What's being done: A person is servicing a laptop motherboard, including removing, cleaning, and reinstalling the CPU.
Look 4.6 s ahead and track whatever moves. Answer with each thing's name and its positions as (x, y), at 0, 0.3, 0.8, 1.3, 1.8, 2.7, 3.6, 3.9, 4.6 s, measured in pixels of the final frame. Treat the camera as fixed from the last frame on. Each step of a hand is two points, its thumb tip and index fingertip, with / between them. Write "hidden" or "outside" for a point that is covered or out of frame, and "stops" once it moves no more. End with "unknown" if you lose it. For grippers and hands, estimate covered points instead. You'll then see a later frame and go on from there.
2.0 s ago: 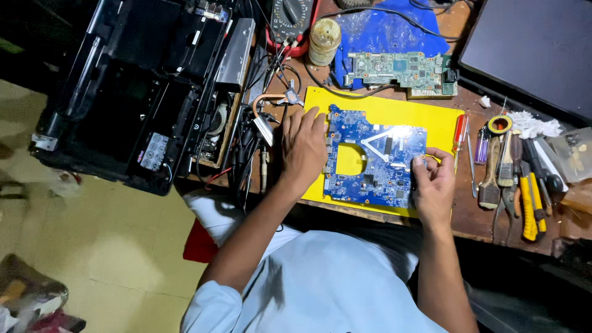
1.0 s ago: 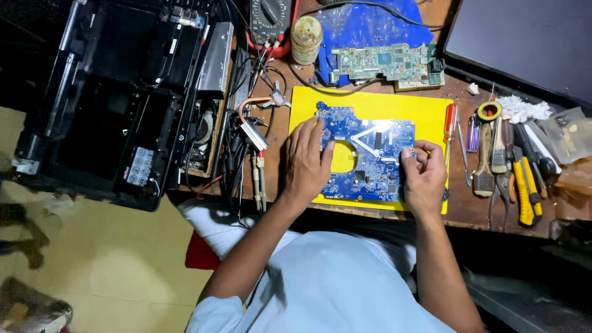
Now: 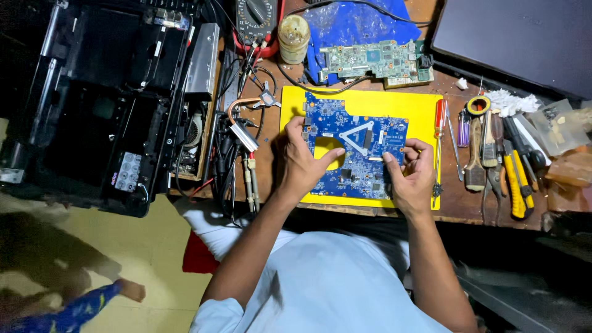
left hand: (336, 150)/(300, 121) (331, 146)/(302, 121) (311, 137)/(305, 125) (310, 138)/(306, 126) (309, 139)/(306, 127) (307, 137)/(305, 129) (306, 136)/(304, 128) (309, 140)/(304, 128) (311, 134)/(306, 123)

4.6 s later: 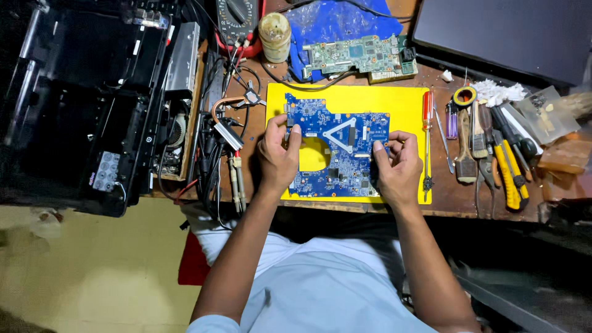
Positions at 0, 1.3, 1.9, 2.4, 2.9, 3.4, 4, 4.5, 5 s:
left hand: (296, 129)/(291, 119) (303, 132)/(302, 120) (301, 136)/(301, 122) (298, 136)/(299, 126) (298, 136)/(299, 125) (299, 135)/(299, 123) (298, 138)/(297, 126) (294, 134)/(293, 132) (296, 131)/(292, 139)

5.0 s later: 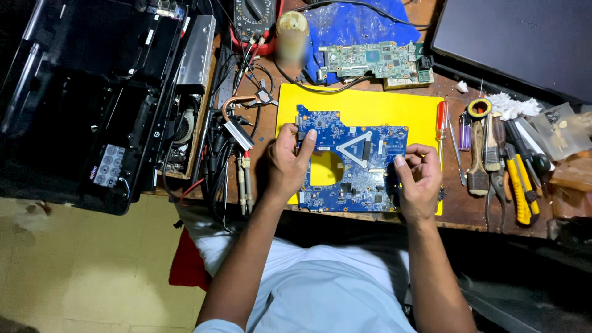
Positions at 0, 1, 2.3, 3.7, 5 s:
left hand: (309, 133)/(304, 142) (311, 139)/(303, 127) (317, 142)/(320, 126) (314, 147)/(319, 130) (312, 153)/(319, 130)
right hand: (401, 156)/(407, 149) (403, 157)/(412, 150) (370, 168)/(364, 147) (348, 186)/(339, 174) (347, 178)/(347, 152)

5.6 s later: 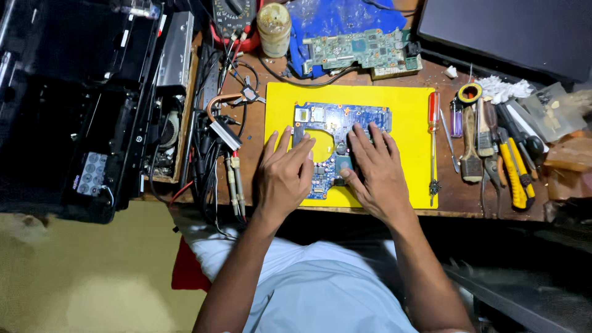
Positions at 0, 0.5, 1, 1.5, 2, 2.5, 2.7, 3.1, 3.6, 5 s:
left hand: (312, 155)/(316, 138) (304, 149)/(306, 134) (295, 142)/(287, 129) (294, 147)/(288, 126) (290, 148)/(286, 125) stops
right hand: (339, 169)/(348, 132) (378, 154)/(370, 134) (403, 141)/(399, 134) (379, 149)/(402, 121) (379, 150)/(407, 118) (380, 151)/(408, 119) (378, 152)/(407, 121) (378, 153)/(406, 121) (376, 152)/(404, 121) (377, 150)/(398, 122)

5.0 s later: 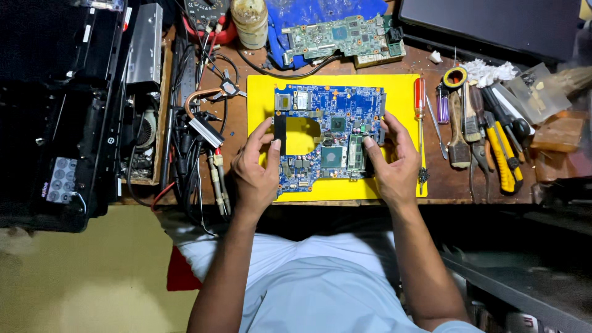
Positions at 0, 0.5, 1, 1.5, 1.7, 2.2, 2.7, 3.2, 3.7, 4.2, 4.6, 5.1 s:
blue laptop motherboard: (328, 135) (330, 133) (329, 132) (330, 133) (330, 133) (330, 134) (324, 149) (323, 151) (327, 149) stops
left hand: (271, 144)/(267, 121) (270, 144)/(266, 121) (269, 144)/(265, 122) (269, 144)/(265, 122) (269, 144)/(265, 122) (267, 144)/(267, 122) (275, 141)/(275, 140) (276, 138)/(280, 145) (281, 151)/(277, 137) (292, 160)/(278, 129) (286, 151)/(273, 127) (282, 143)/(279, 125)
right hand: (365, 141)/(385, 112) (363, 139)/(382, 110) (364, 139)/(382, 112) (364, 140)/(383, 113) (365, 141)/(383, 113) (365, 141)/(383, 113) (365, 144)/(375, 118) (366, 143)/(374, 119) (369, 142)/(379, 119) stops

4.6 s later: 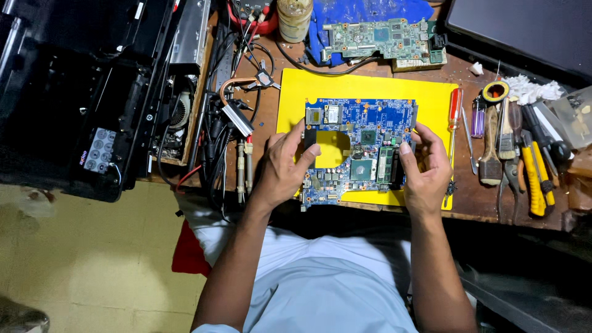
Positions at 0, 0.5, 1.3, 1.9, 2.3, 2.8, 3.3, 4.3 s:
metal tweezers: (468, 138) (468, 138) (468, 138) (468, 138) (468, 138) (468, 138) (468, 138) (481, 139)
left hand: (315, 149)/(303, 123) (312, 140)/(309, 122) (311, 138)/(308, 125) (316, 126)/(309, 111) (315, 128)/(308, 111) (315, 129)/(308, 110) (371, 178)/(371, 159) (361, 180)/(363, 160)
right hand: (404, 146)/(417, 124) (403, 147)/(417, 125) (401, 147)/(414, 127) (399, 142)/(411, 128) (394, 145)/(410, 129) (392, 147)/(410, 130) (409, 145)/(418, 130) (488, 160)/(490, 157)

